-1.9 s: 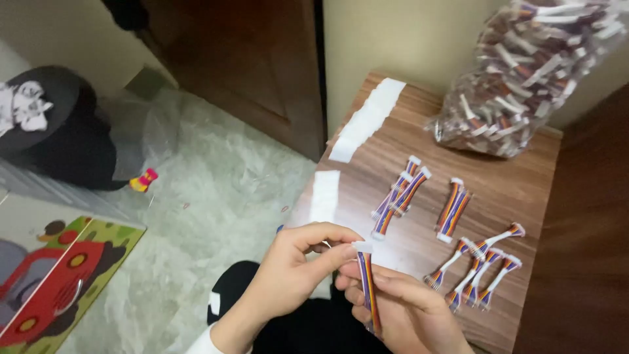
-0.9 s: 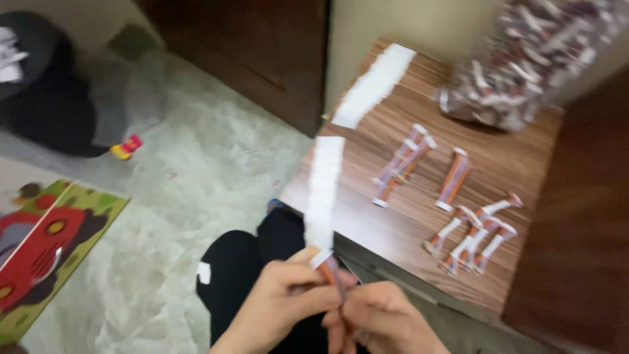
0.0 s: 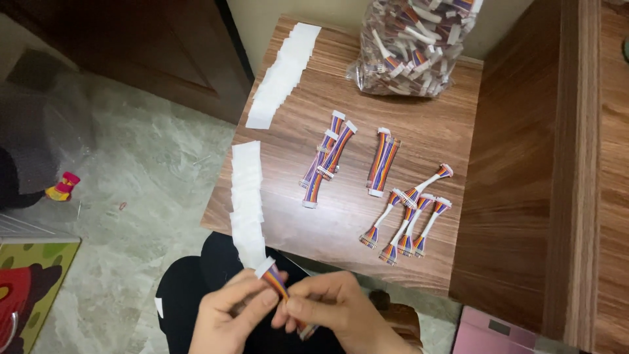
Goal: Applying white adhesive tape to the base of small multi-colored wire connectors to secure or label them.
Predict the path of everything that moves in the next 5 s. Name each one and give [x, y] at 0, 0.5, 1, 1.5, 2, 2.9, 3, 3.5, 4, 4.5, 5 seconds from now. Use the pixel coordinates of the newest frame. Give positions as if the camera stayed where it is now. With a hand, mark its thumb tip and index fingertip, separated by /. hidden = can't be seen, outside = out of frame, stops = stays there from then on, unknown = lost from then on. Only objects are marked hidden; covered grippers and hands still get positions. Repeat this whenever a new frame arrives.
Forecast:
multi-colored wire connector: [285, 297] [293, 230] [286, 222] [303, 219] [302, 219] [299, 216] [299, 215] [299, 214] [290, 249] [279, 261] [257, 273]
piece of white tape: hidden hidden hidden hidden hidden hidden hidden [252, 206] [252, 252] [257, 297] [257, 294]
left hand: [272, 299]/[282, 288] [241, 270]/[244, 261] [238, 243]/[237, 234] [235, 221]/[234, 210] [235, 206]/[237, 200] [247, 199]/[241, 202] [247, 203]/[244, 204] [263, 223]/[261, 221] [255, 258]/[241, 246] [255, 299]/[250, 301] [259, 291]/[247, 304]
right hand: [289, 303]/[280, 318] [291, 232]/[282, 229] [287, 228]/[282, 222] [303, 226]/[298, 220] [301, 225]/[297, 222] [298, 221]/[291, 217] [298, 219]/[291, 218] [298, 218]/[290, 215] [296, 252]/[287, 257] [289, 281]/[279, 264] [278, 303]/[265, 275]

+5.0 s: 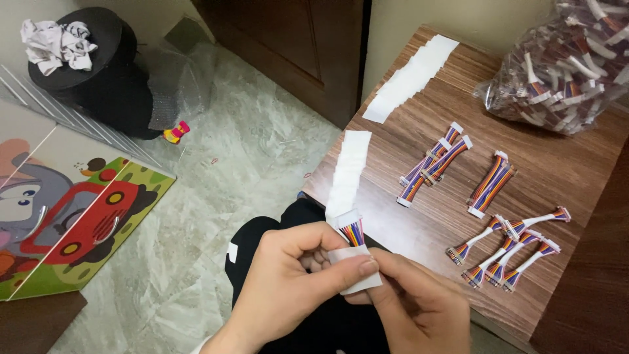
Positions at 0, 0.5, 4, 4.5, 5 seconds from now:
multi-colored wire connector: [360, 251] [360, 249] hidden [399, 265] [405, 281]
piece of white tape: [356, 269] [357, 261] hidden [403, 265] [405, 280]

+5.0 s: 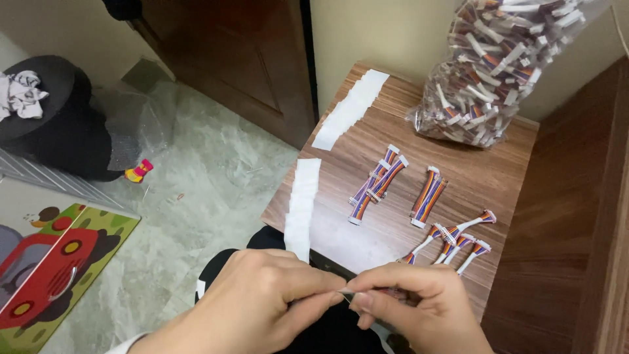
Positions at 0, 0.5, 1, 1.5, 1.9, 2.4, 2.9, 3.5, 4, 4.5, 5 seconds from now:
multi-colored wire connector: [346, 294] [342, 294] [340, 304] [348, 310] [342, 317] [335, 326] [340, 325] [355, 321] [331, 322] [338, 326] [359, 321]
piece of white tape: [346, 293] [345, 293] [340, 304] [344, 312] [340, 318] [335, 326] [340, 325] [354, 322] [330, 322] [338, 326] [358, 321]
left hand: [329, 301]/[341, 295] [327, 301]/[327, 298] [330, 308]/[334, 302] [326, 321]/[339, 306] [328, 326]/[337, 311] [330, 332]/[341, 323] [327, 328]/[333, 312] [331, 322]/[338, 320] [329, 326]/[322, 326] [316, 326]/[327, 317] [338, 329]/[343, 322]
right hand: [358, 302]/[349, 292] [349, 310]/[344, 294] [353, 314]/[349, 313] [346, 321]/[349, 299] [368, 335]/[362, 332] [361, 343]/[362, 334] [364, 341]/[362, 336] [356, 332]/[358, 318] [354, 338]/[346, 316] [360, 338]/[364, 334] [359, 332]/[372, 308]

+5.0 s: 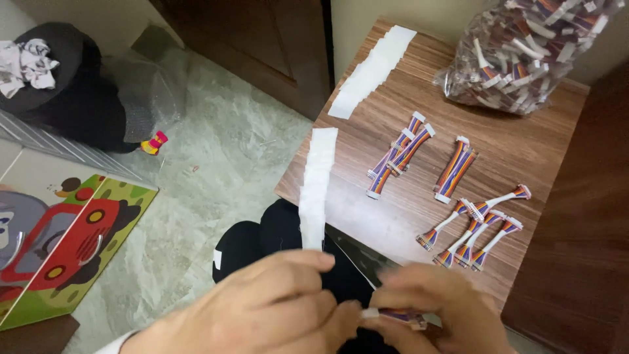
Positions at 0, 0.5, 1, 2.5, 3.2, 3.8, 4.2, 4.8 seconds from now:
multi-colored wire connector: [371, 314] [341, 325] [352, 325] [300, 331] [304, 348] [331, 347] [319, 333] [473, 253]
piece of white tape: [370, 314] [340, 325] [352, 325] [298, 331] [301, 348] [329, 347] [319, 333] [473, 253]
left hand: [346, 324]/[352, 317] [334, 335]/[327, 319] [341, 337]/[334, 314] [285, 335]/[263, 340] [303, 352]/outside [303, 342]/[288, 337] [285, 326]/[287, 319] [443, 205]/[432, 191]
right hand: [370, 324]/[385, 299] [370, 340]/[363, 329] [374, 341]/[388, 335] [327, 336]/[350, 322] [332, 349]/[342, 342] outside/[330, 342] [345, 341]/[349, 334] [476, 254]/[458, 249]

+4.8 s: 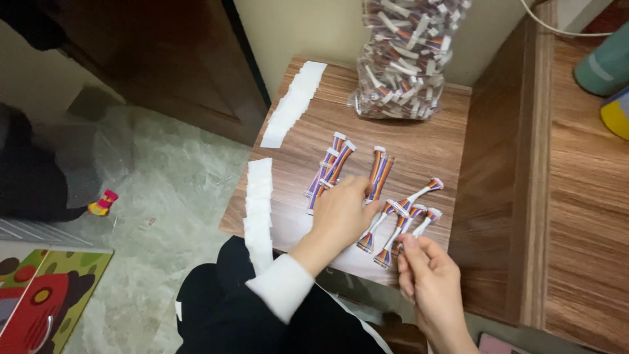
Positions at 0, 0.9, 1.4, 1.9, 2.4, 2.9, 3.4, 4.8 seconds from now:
multi-colored wire connector: [410, 241] [415, 221] stops
multi-colored wire connector: [381, 179] [312, 256] [297, 271] [277, 307] [299, 270] [299, 261] [292, 250] [312, 224]
piece of white tape: [410, 241] [415, 221] stops
left hand: [378, 204]/[367, 194] [297, 259]/[307, 250] [275, 261]/[286, 238] [282, 316]/[289, 311] [263, 276]/[267, 266] [249, 249]/[251, 242] [254, 259]/[251, 238] [245, 185]/[248, 181]
right hand: [412, 242]/[399, 241] [316, 270]/[313, 247] [304, 285]/[286, 295] [285, 319]/[274, 340] [304, 279]/[293, 289] [302, 267]/[292, 267] [297, 255]/[287, 258] [311, 231]/[306, 225]

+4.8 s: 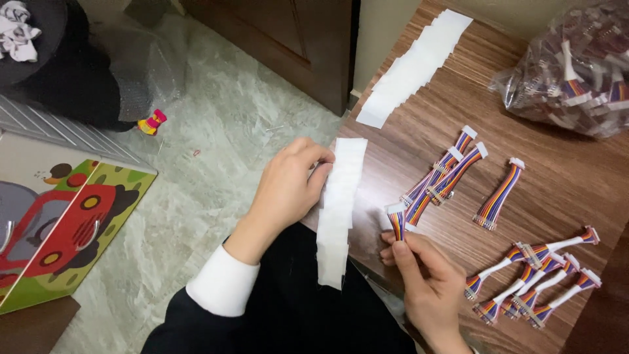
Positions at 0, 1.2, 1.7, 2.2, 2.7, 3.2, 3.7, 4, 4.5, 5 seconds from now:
multi-colored wire connector: [400, 239] [390, 242] [391, 236] [410, 241] [396, 251] [359, 277] [354, 286] [350, 279] [333, 326] outside
piece of white tape: hidden hidden hidden [360, 247] [350, 260] [352, 301] [343, 309] [339, 298] [343, 304] outside
left hand: [325, 168]/[329, 162] [337, 167]/[328, 163] [344, 184]/[345, 172] [349, 250]/[342, 232] [318, 284]/[322, 282] [359, 314]/[347, 321] [352, 332]/[338, 335] [339, 308]/[336, 318] [258, 345]/[328, 343] outside
right hand: [397, 248]/[390, 236] [389, 253]/[384, 248] [393, 251]/[385, 246] [410, 252]/[391, 245] [396, 276]/[371, 261] [373, 306]/[362, 277] [380, 325]/[354, 292] [375, 301]/[365, 283] [371, 345]/[369, 335] outside

